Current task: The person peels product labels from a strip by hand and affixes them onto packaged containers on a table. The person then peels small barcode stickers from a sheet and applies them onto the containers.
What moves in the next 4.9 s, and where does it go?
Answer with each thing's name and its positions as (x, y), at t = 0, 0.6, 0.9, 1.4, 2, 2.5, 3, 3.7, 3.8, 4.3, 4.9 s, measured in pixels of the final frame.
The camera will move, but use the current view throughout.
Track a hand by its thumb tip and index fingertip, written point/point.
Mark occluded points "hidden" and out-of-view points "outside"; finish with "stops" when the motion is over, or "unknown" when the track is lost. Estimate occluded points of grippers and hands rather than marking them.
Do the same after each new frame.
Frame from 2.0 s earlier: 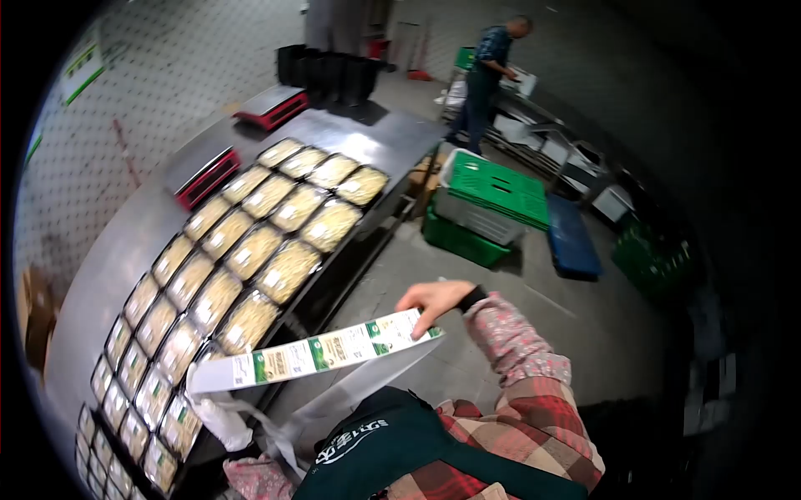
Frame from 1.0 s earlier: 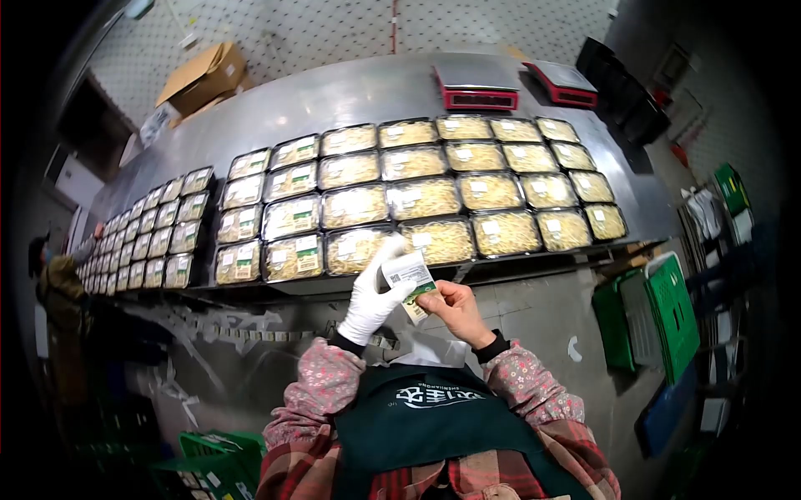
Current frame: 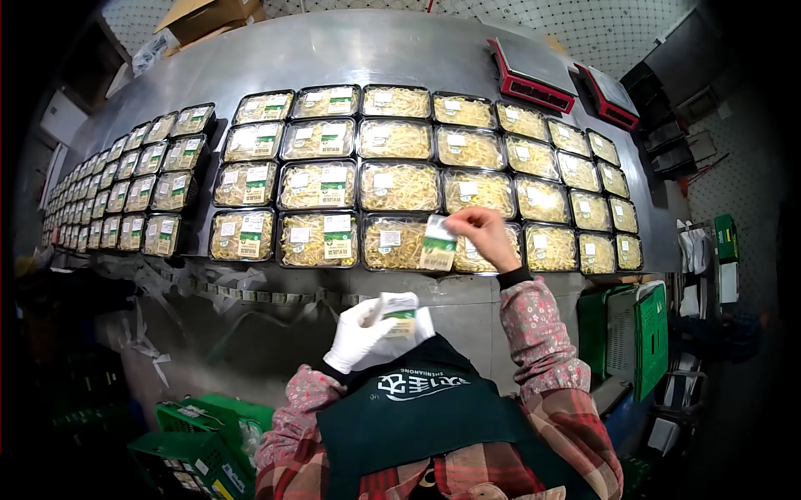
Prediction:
long white label backing strip: (398, 321) (395, 249) (417, 230) (424, 281) (434, 208) (423, 221) (430, 184) (447, 172) (441, 181) (439, 177) (501, 196)
green and white product label: (438, 244) (418, 249) stops
green and white product label: (399, 317) (400, 241) (423, 227) (433, 176) (418, 185) stops
green and white product label: hidden hidden hidden hidden (431, 205) (416, 139) stops
green and white product label: hidden hidden hidden hidden hidden (417, 207) (422, 163) (437, 112) (422, 100) (411, 102) (414, 101)
green and white product label: hidden hidden hidden hidden hidden hidden hidden hidden (433, 172) (422, 164) (487, 175)
left hand: (393, 321)/(391, 299) (392, 260)/(391, 243) (418, 232)/(421, 222) (428, 280)/(426, 271) (442, 212)/(425, 190) (435, 234)/(430, 223) (438, 190)/(434, 182) (446, 171)/(441, 168) (444, 187)/(440, 182) (443, 183)/(438, 177) (508, 173)/(505, 172)
right hand: (448, 225)/(447, 224) (420, 242)/(416, 227) (432, 232)/(431, 228) (444, 159)/(444, 162) (447, 187)/(441, 185) (422, 122)/(424, 124) (420, 148)/(420, 124) (443, 94)/(442, 98) (429, 84)/(429, 88) (418, 109)/(417, 101) (515, 136)/(512, 139)

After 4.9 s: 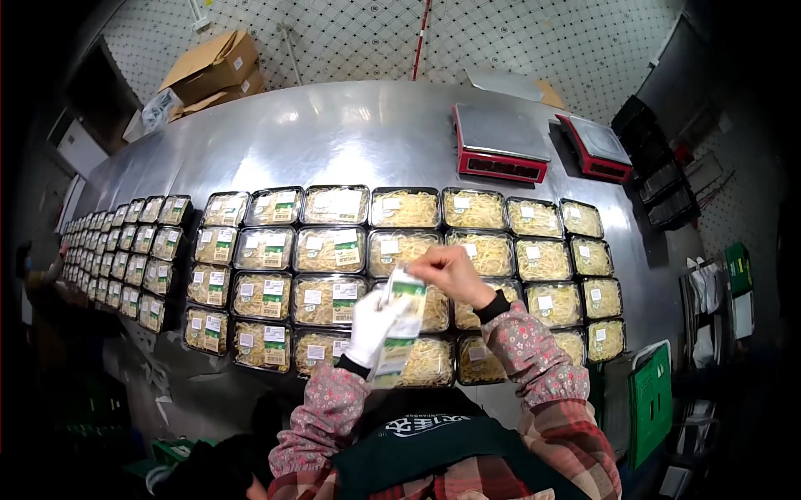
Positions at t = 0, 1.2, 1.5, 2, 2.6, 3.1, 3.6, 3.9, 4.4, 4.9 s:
long white label backing strip: (397, 331) (451, 320) (414, 346) (431, 356) (415, 388) (420, 379) (413, 419) (405, 414) (449, 405) (503, 389)
green and white product label: (405, 294) (421, 208) stops
green and white product label: hidden (450, 252) (418, 255) stops
green and white product label: hidden hidden (408, 328) (433, 336) (428, 309) stops
green and white product label: hidden hidden hidden hidden (416, 369) (421, 367) (439, 353) (434, 363) stops
green and white product label: hidden hidden hidden hidden hidden hidden (420, 405) (402, 390) (450, 395) (493, 256)
left hand: (406, 305)/(405, 303) (452, 330)/(444, 319) (417, 361)/(412, 350) (436, 344)/(423, 319) (413, 405)/(413, 392) (421, 379)/(410, 354) (418, 444)/(421, 433) (413, 433)/(416, 420) (452, 385)/(451, 379) (506, 411)/(508, 396)
right hand: (415, 263)/(415, 264) (454, 239)/(454, 242) (425, 247)/(427, 238) (443, 327)/(436, 324) (431, 303)/(434, 291) (432, 362)/(426, 355) (449, 340)/(452, 343) (443, 360)/(450, 333) (465, 387)/(463, 384) (499, 250)/(502, 248)

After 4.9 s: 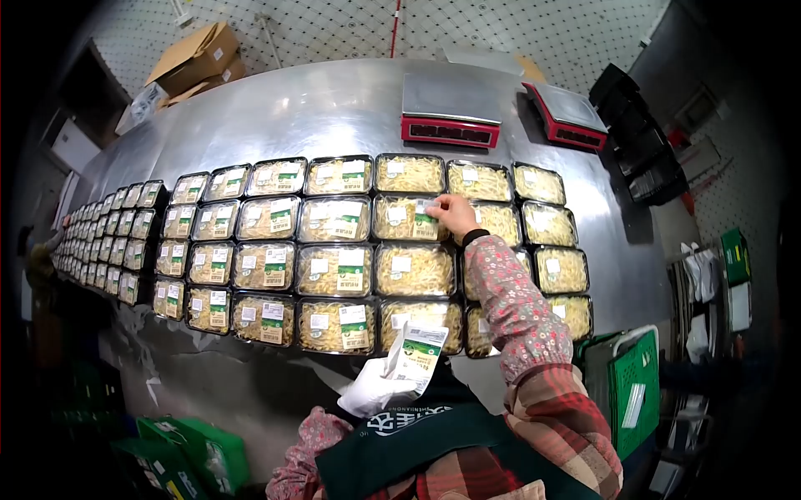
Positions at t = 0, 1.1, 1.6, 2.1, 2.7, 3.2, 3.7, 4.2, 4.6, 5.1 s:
long white label backing strip: (412, 360) (436, 254) (427, 270) (437, 273) (426, 356) (420, 349) (427, 390) (419, 390) (453, 379) (520, 378)
green and white product label: (419, 352) (439, 221) (423, 172) stops
green and white product label: hidden hidden (420, 253) (435, 244) (438, 268) stops
green and white product label: hidden hidden hidden hidden (426, 339) (422, 324) (455, 295) (440, 331) stops
green and white product label: hidden hidden hidden hidden hidden hidden hidden (417, 378) (464, 373) (536, 367)
left hand: (413, 386)/(419, 369) (453, 256)/(447, 253) (441, 283)/(438, 278) (444, 260)/(432, 242) (428, 379)/(429, 372) (426, 369)/(423, 352) (427, 396)/(426, 385) (420, 399)/(424, 392) (457, 393)/(427, 348) (530, 391)/(528, 381)
right hand: (429, 213)/(434, 211) (450, 199)/(449, 202) (425, 174)/(427, 150) (447, 225)/(437, 218) (445, 251)/(446, 250) (436, 314)/(428, 303) (469, 299)/(469, 302) (448, 335)/(448, 308) (471, 363)/(468, 360) (551, 343)/(550, 339)

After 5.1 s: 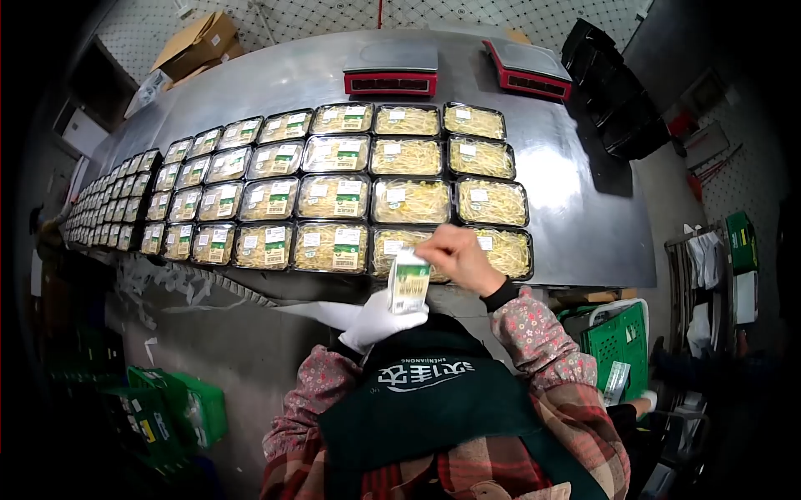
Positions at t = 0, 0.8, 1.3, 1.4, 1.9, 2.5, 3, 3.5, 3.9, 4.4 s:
long white label backing strip: (403, 295) (422, 294) (424, 264) (420, 270) (414, 277) (351, 201) (382, 210) (394, 207) (395, 187) (412, 164)
green and white product label: (411, 278) (432, 247) stops
green and white product label: hidden (420, 277) (429, 258) (424, 261) (424, 200) (426, 193) (426, 193) (426, 193) (426, 193) hidden
green and white product label: hidden hidden hidden hidden hidden (357, 214) (389, 203) (419, 154) stops
green and white product label: hidden hidden hidden hidden hidden hidden hidden (399, 193) (404, 162) (427, 117)
left hand: (414, 311)/(417, 302) (438, 315)/(439, 313) (431, 271)/(416, 249) (423, 254)/(422, 250) (398, 284)/(406, 277) (345, 159)/(362, 154) (390, 186)/(389, 178) (399, 214)/(402, 207) (399, 177)/(402, 174) (419, 170)/(420, 172)
right hand: (426, 250)/(427, 246) (438, 266)/(435, 245) (441, 256)/(438, 256) (435, 250)/(432, 247) (431, 195)/(437, 189) (376, 204)/(373, 161) (404, 184)/(404, 182) (422, 144)/(426, 146) (415, 138)/(414, 132) (429, 108)/(430, 113)

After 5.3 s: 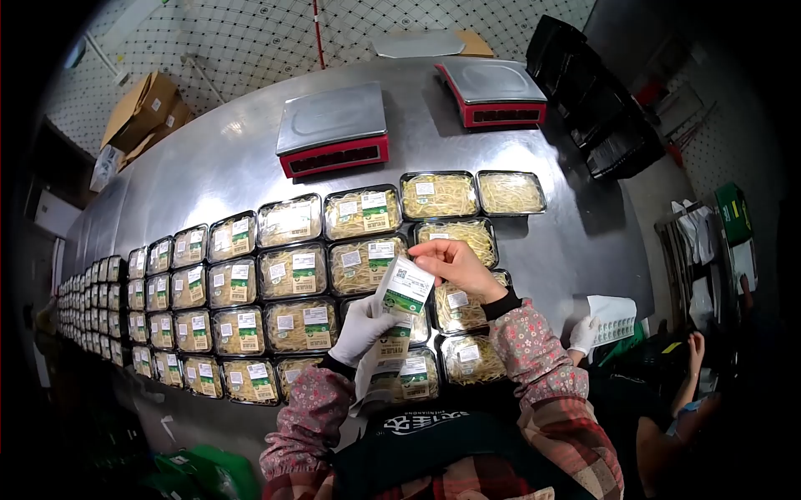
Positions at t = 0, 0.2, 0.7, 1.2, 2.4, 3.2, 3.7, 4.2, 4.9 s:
long white label backing strip: (396, 320) (409, 314) (439, 327) (422, 317) (440, 342) (428, 327) (447, 363) (427, 353) (438, 360)
green and white product label: (407, 289) (417, 279) (443, 285) (475, 189) (455, 192) stops
green and white product label: hidden hidden hidden (417, 291) (446, 294) (466, 237) stops
green and white product label: hidden hidden hidden hidden hidden (432, 288) (465, 326) (491, 302) (490, 296)
green and white product label: hidden hidden hidden hidden hidden hidden hidden (425, 323) (432, 360)
left hand: (403, 319)/(405, 305) (411, 309)/(413, 296) (442, 277)/(438, 282) (432, 328)/(430, 311) (456, 315)/(453, 305) (435, 332)/(434, 318) (465, 340)/(463, 329) (422, 358)/(426, 349) (434, 340)/(439, 335)
right hand: (419, 265)/(410, 260) (440, 271)/(429, 261) (458, 280)/(455, 275) (483, 179)/(484, 182) (475, 269)/(475, 266) (469, 252)/(467, 237) (492, 307)/(491, 305) (497, 288)/(501, 288) (460, 356)/(466, 341)

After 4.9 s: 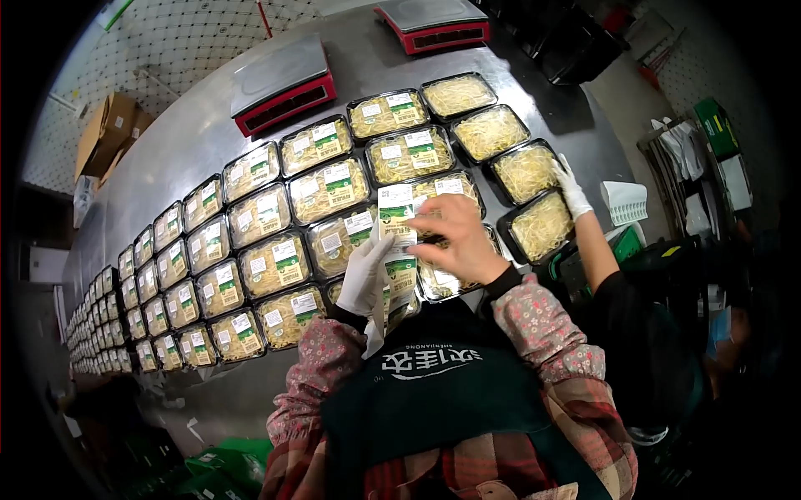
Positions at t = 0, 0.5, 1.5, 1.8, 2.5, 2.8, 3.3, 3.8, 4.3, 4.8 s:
long white label backing strip: (398, 256) (338, 258) (435, 257) (441, 200) (417, 166) (410, 181) (425, 230) (445, 259) (474, 221) (462, 208)
green and white product label: (399, 266) (499, 257) (469, 260) (469, 260) (469, 260) (469, 260) hidden hidden hidden hidden
green and white product label: hidden (314, 204) (448, 235) (454, 159) (466, 83) stops
green and white product label: hidden hidden hidden hidden hidden (421, 200) (433, 249) (443, 259) (474, 205) (507, 115)
left hand: (390, 236)/(398, 234) (321, 233)/(334, 228) (443, 244)/(438, 216) (450, 212)/(449, 206) (437, 174)/(436, 173) (419, 173)/(414, 167) (414, 234)/(367, 187) (428, 229)/(433, 222) (468, 189)/(443, 162) (468, 187)/(463, 179)
right hand: (418, 245)/(421, 228) (498, 250)/(499, 246) (459, 228)/(455, 222) (471, 133)/(469, 134) (466, 80)/(468, 63) (457, 92)/(455, 80) (438, 225)/(431, 206) (464, 246)/(462, 238) (482, 188)/(480, 185) (508, 100)/(508, 100)

